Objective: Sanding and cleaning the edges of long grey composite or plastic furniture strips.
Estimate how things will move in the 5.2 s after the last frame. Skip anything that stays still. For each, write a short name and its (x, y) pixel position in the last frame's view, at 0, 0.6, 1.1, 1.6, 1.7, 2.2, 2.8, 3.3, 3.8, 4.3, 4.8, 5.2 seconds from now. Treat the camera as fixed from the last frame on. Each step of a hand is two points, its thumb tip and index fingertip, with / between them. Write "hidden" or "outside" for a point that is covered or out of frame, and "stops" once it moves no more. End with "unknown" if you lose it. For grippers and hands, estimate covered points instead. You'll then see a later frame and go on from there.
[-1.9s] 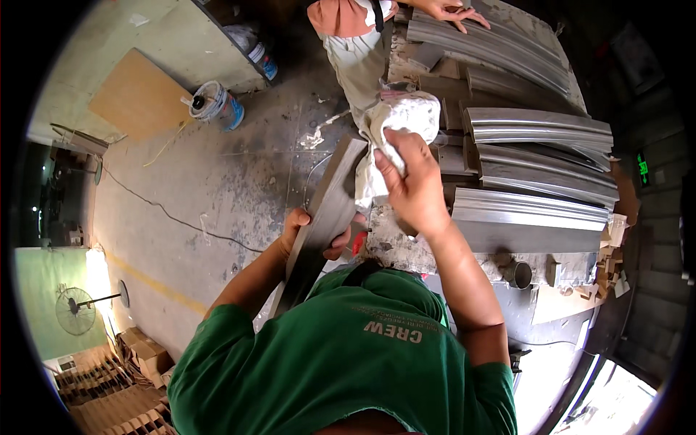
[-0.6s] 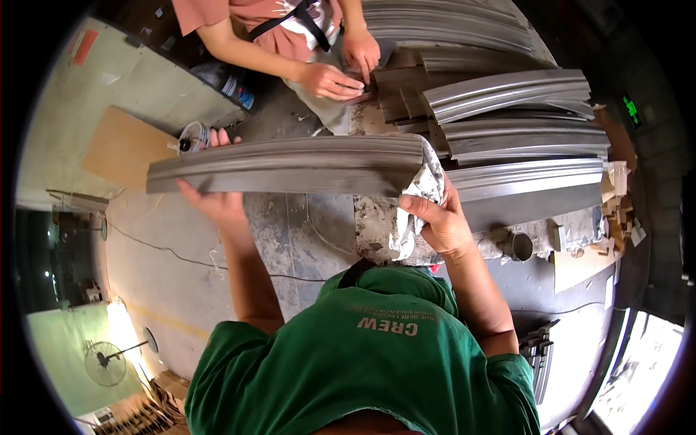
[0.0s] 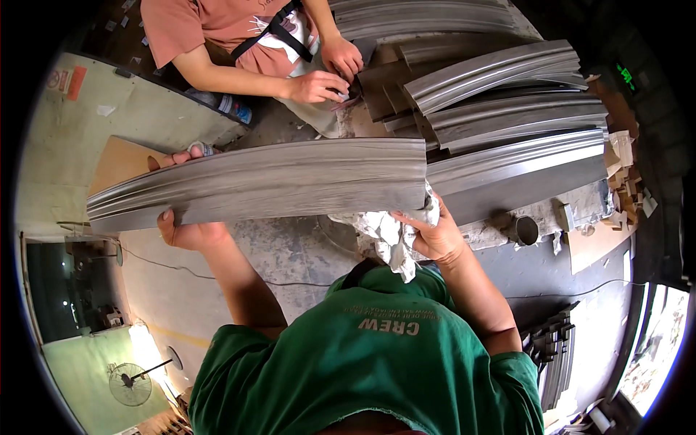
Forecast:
long grey moulded strip: (266, 183) (282, 178) (287, 180) (282, 178) (279, 166) (245, 148) (252, 154) (225, 171) (174, 195) (200, 179) (226, 165) (262, 161)
stained white cloth: (391, 233) (381, 233) (380, 232) (386, 232) (388, 222) (378, 207) (399, 226) (406, 225) (403, 220) (423, 232) stops
left hand: (166, 211)/(157, 157) (217, 188)/(218, 158) (232, 185)/(237, 158) (211, 186)/(210, 157) (198, 181)/(201, 148) (187, 162)/(208, 140) (198, 167)/(211, 150) (176, 180)/(202, 163) (140, 207)/(160, 179) (157, 192)/(181, 163) (144, 201)/(181, 148) (164, 181)/(211, 137)
right hand: (397, 218)/(398, 180) (373, 226)/(366, 181) (373, 226)/(364, 181) (376, 218)/(372, 181) (387, 197)/(386, 186) (394, 184)/(388, 172) (399, 235)/(397, 213) (404, 262)/(413, 215) (403, 245)/(409, 213) (435, 236)/(447, 209) (563, 244)/(565, 243) (566, 235)/(573, 233)

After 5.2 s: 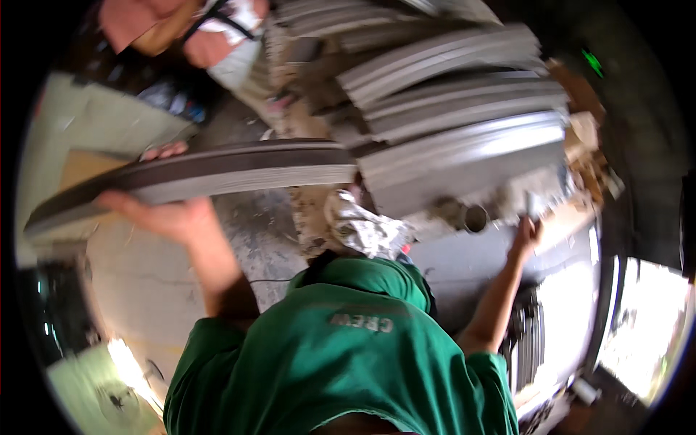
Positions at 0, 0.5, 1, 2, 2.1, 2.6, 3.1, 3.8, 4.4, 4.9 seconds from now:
long grey moulded strip: (190, 174) (166, 184) (170, 196) (175, 191) (175, 192) (175, 187) (180, 187) (183, 184) (198, 184) (184, 196)
small grey sanding block: (532, 206) (381, 195) (370, 192) (356, 187) (369, 176) (385, 173) (363, 194) (339, 201) (377, 176) (341, 195)
left hand: (105, 206)/(142, 157) (95, 209)/(120, 170) (97, 218)/(117, 172) (99, 211)/(124, 169) (100, 211)/(123, 169) (100, 206)/(125, 171) (103, 203)/(134, 177) (109, 200)/(142, 178) (142, 198)/(150, 162) (153, 210)/(141, 149)
right hand: (524, 218)/(531, 216) (387, 220)/(417, 183) (388, 210)/(414, 175) (378, 206)/(399, 167) (389, 195)/(408, 155) (409, 187)/(425, 153) (375, 213)/(400, 183) (353, 217)/(377, 185) (401, 186)/(402, 155) (369, 206)/(379, 165)

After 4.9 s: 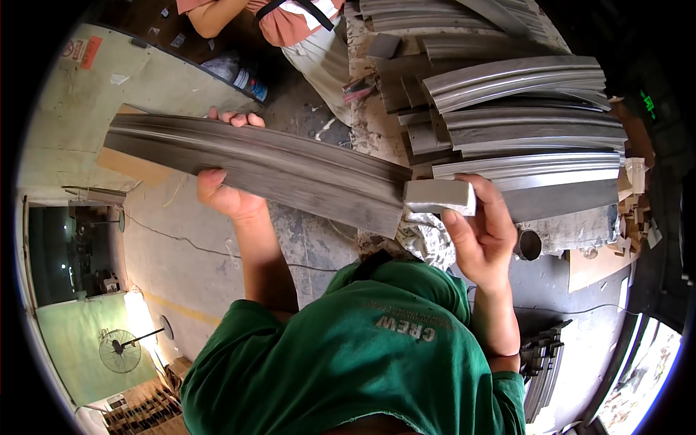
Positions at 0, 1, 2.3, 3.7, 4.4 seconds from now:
long grey moulded strip: (256, 165) (260, 176) (280, 121) (291, 156) (288, 161)
small grey sanding block: (439, 197) (446, 201) (376, 126) (534, 244) (535, 241)
left hand: (219, 173)/(216, 108) (200, 183)/(205, 106) (225, 139)/(242, 123) (235, 155)/(253, 124) (240, 160)/(253, 130)
right hand: (450, 213)/(468, 175) (458, 215)/(467, 179) (385, 158)/(419, 120) (536, 259)/(541, 246) (529, 262)/(556, 245)

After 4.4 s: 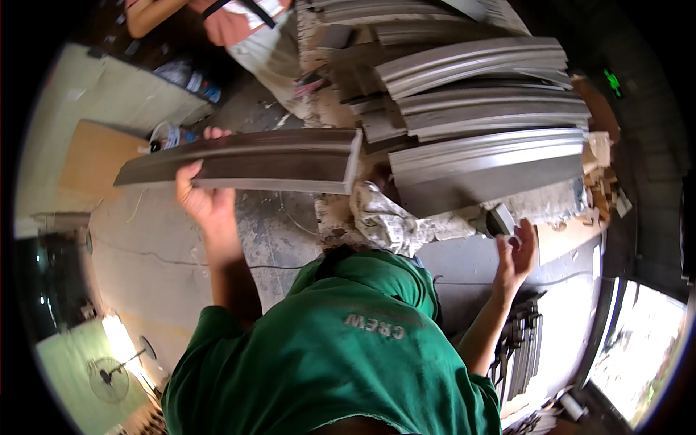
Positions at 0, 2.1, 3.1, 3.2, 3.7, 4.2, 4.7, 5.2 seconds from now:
long grey moulded strip: (241, 161) (320, 174) (337, 209) (336, 209) (328, 204) (312, 192) (306, 253) (312, 250)
stained white cloth: (385, 222) (270, 174) (264, 209) (263, 209) (257, 203) (247, 194) (254, 223) (250, 225)
left hand: (193, 165)/(205, 133) (280, 278)/(295, 247) (274, 266)/(280, 231) (272, 266)/(276, 232) (273, 264)/(281, 234) (276, 263)/(286, 230) unknown
right hand: (496, 239)/(523, 220) (309, 205)/(302, 175) (318, 239)/(298, 204) (316, 241)/(295, 204) (305, 238)/(292, 204) (290, 233)/(286, 203) (297, 254)/(277, 232) (294, 249)/(276, 230)

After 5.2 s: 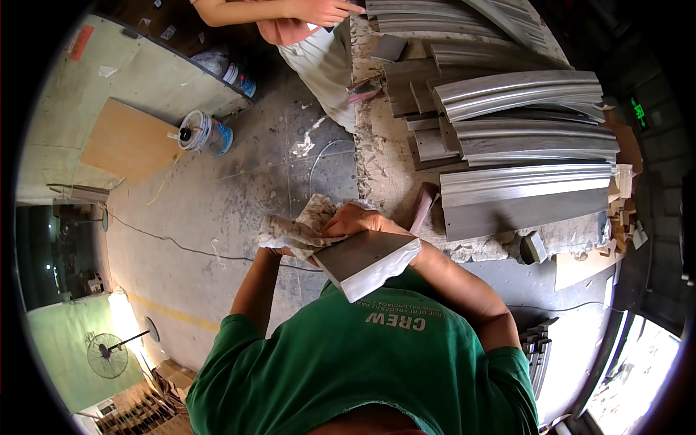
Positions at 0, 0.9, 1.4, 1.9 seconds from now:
long grey moulded strip: (361, 261) (336, 197) (393, 198) (366, 137)
stained white cloth: (298, 228) hidden hidden (544, 266)
right hand: (343, 258)/(327, 237) (324, 220)/(331, 211) (438, 176)/(436, 213) (576, 264)/(585, 246)

